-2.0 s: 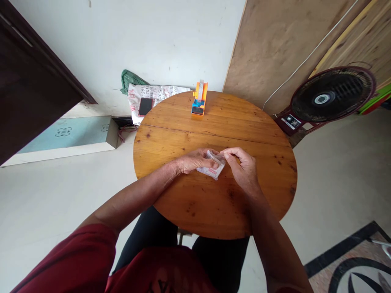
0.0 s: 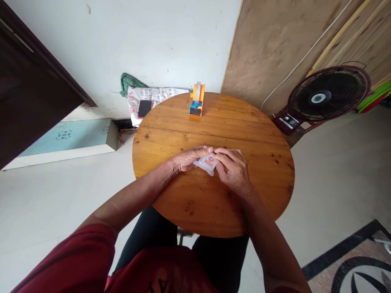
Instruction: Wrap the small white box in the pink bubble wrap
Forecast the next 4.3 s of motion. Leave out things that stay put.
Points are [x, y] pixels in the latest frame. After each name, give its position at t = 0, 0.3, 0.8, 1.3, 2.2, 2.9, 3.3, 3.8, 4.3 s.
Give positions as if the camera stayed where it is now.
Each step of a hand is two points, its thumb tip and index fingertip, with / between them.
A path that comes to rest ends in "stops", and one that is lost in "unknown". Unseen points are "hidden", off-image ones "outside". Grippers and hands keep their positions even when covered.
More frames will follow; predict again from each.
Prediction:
left hand: [215, 149]/[214, 157] [213, 148]/[218, 154] [211, 144]/[217, 147] [212, 143]/[216, 143] [212, 144]/[214, 140] [212, 146]/[213, 146] [212, 146]/[215, 150] [210, 149]/[208, 154] [211, 155]/[208, 157]
right hand: [218, 161]/[211, 159] [220, 161]/[215, 155] [218, 158]/[218, 147] [216, 158]/[217, 143] [213, 158]/[215, 144] [218, 153]/[219, 145] [217, 155]/[217, 147] [214, 157]/[213, 153] [215, 158]/[215, 151]

